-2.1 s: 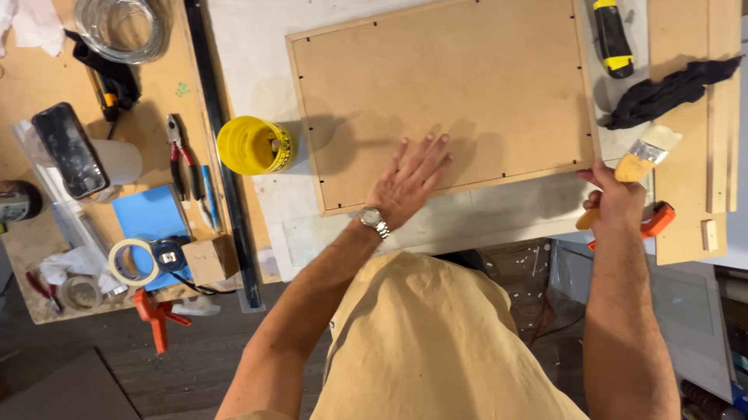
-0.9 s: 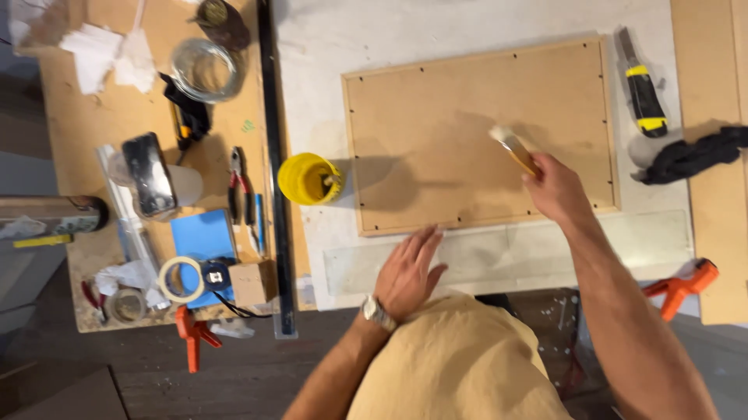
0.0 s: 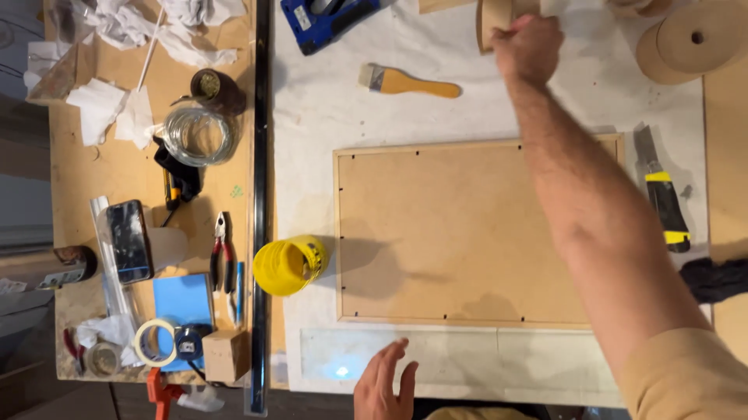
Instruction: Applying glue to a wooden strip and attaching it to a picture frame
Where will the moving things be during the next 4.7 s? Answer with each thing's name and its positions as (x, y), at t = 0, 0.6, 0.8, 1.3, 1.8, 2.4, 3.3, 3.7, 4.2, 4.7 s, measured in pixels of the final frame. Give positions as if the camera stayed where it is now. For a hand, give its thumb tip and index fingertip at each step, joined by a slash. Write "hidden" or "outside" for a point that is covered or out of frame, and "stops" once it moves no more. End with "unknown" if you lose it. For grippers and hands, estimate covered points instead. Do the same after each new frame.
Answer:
strip of brown paper tape: (497, 23) (554, 385) outside outside outside outside (572, 362) outside outside outside
left hand: (415, 362)/(407, 341) (402, 411)/(392, 399) outside (454, 392)/(441, 396) outside outside (431, 391)/(407, 411) outside/(503, 372) (569, 410)/(555, 417) outside
right hand: (492, 31)/(507, 30) (488, 418)/(483, 416) outside outside outside outside outside outside outside outside

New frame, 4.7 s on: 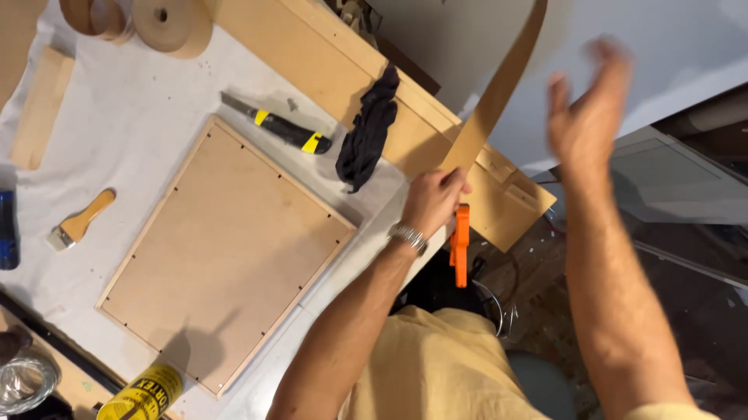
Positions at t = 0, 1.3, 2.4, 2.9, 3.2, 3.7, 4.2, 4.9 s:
strip of brown paper tape: (500, 87) (321, 327) outside outside outside outside outside (289, 322)
left hand: (462, 175)/(468, 199) outside outside unknown
right hand: (557, 75)/(593, 45) (334, 392)/(317, 362) (359, 301)/(358, 291) outside/(305, 392) (326, 411)/(308, 368) outside outside (374, 295)/(380, 285)

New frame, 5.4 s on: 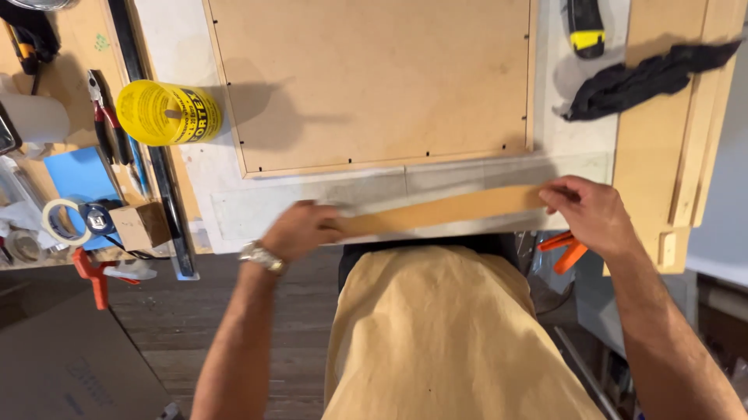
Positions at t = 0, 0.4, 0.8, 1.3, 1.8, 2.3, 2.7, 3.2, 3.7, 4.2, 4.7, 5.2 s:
strip of brown paper tape: (442, 210) (403, 198) stops
black foam brush with wooden handle: (174, 114) (174, 114) (174, 114) (174, 114) (100, 112) (118, 130) (310, 185) (287, 219) (434, 217) (587, 212) (361, 218) (405, 213)
left hand: (342, 232)/(353, 216) (279, 216)/(267, 201) (281, 215)/(257, 202) (254, 237)/(246, 229) (228, 252)/(221, 241) (218, 249)/(211, 239) (257, 241)/(252, 225) (257, 235)/(265, 223) (260, 252)/(267, 227) (275, 250)/(273, 230) (258, 253)/(269, 228) (254, 252)/(266, 229)
right hand: (545, 194)/(542, 194) (512, 188)/(523, 185) (511, 187)/(538, 177) (185, 140)/(176, 97) (83, 120)/(81, 118) (113, 146)/(106, 135) (305, 182)/(310, 180) (283, 221)/(289, 218) (436, 218)/(444, 220) (596, 223)/(601, 219) (365, 217)/(369, 213) (408, 213)/(415, 212)

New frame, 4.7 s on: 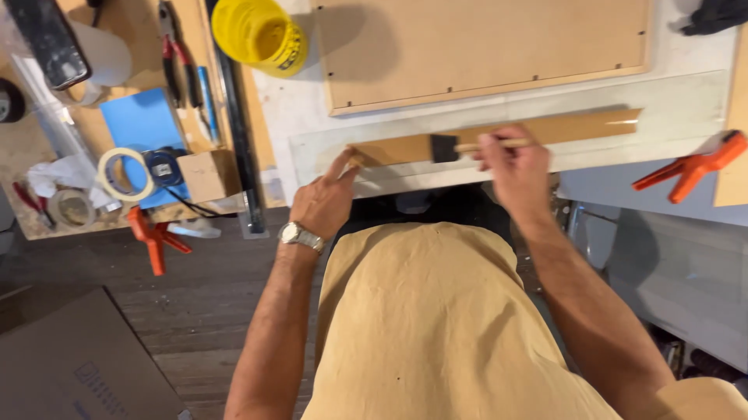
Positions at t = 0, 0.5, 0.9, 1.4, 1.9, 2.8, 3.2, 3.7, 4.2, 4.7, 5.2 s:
black foam brush with wooden handle: (470, 147) (505, 148) (726, 122) (412, 142) (642, 122) (540, 131) (610, 133) (692, 138) (514, 155) (327, 185) (584, 129)
left hand: (348, 196)/(358, 170) (346, 194)/(355, 171) (354, 196)/(357, 173) (350, 194)/(356, 169) (358, 195)/(355, 171) (360, 193)/(358, 171) (362, 199)/(360, 172) (356, 202)/(357, 190) (301, 281)/(303, 270) (274, 299)/(278, 292) (295, 288)/(296, 282)
right hand: (484, 138)/(484, 137) (517, 142)/(521, 142) outside (415, 137)/(420, 133) (663, 116)/(667, 118) (563, 125)/(560, 122) (642, 128)/(640, 133) (695, 135)/(704, 133) (504, 154)/(513, 157) (322, 191)/(324, 189) (589, 142)/(578, 129)

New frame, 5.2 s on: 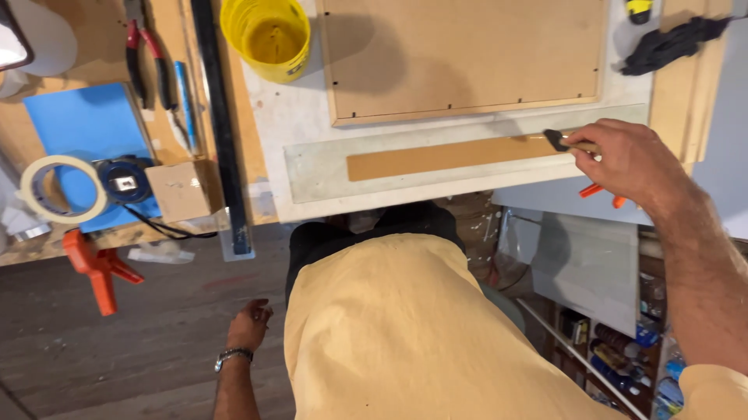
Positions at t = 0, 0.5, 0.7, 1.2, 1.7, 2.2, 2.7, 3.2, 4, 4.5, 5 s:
black foam brush with wooden handle: (570, 144) (466, 150) (394, 164) (411, 149) (639, 133) (509, 144) (327, 176) (433, 164) (391, 177) (409, 172) (611, 149)
left hand: (269, 310)/(268, 303) (284, 313)/(283, 305) (294, 317)/(292, 309) (357, 312)/(353, 305) (365, 283)/(360, 277) (354, 302)/(349, 295) (370, 344)/(370, 335) (360, 315)/(355, 310) (360, 311)/(355, 306) (346, 305)/(344, 302) (323, 269)/(317, 262)
right hand: (582, 154)/(568, 143) (466, 159)/(476, 156) (388, 174)/(404, 159) (414, 160)/(412, 151) (653, 140)/(647, 136) (508, 144)/(513, 144) (326, 186)/(332, 176) (418, 174)/(428, 162) (376, 186)/(383, 176) (407, 176)/(404, 167) (615, 157)/(615, 149)

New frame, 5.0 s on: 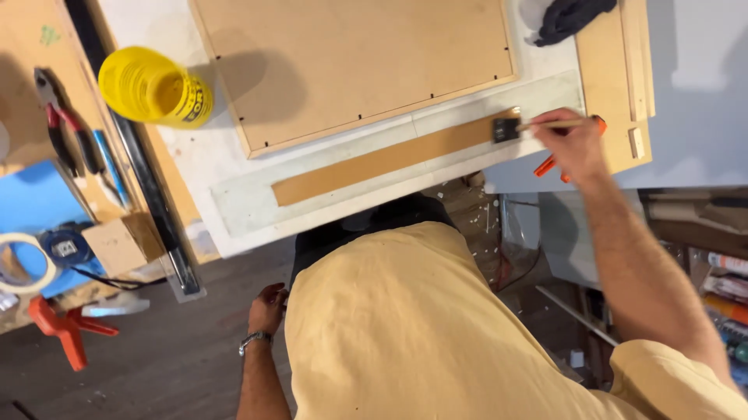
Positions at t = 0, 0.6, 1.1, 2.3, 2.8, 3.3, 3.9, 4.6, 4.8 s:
black foam brush with wooden handle: (529, 126) (360, 163) (570, 103) (137, 90) stops
left hand: (287, 292)/(284, 286) (288, 291)/(290, 282) (290, 283)/(294, 274) (272, 314)/(271, 306) (275, 299)/(274, 293) (325, 268)/(324, 263) (347, 267)/(342, 265) (328, 270)/(326, 270) (341, 232)/(335, 227)
right hand: (534, 134)/(531, 126) (361, 171)/(357, 162) (573, 111)/(574, 100) (176, 143)/(125, 106) unknown

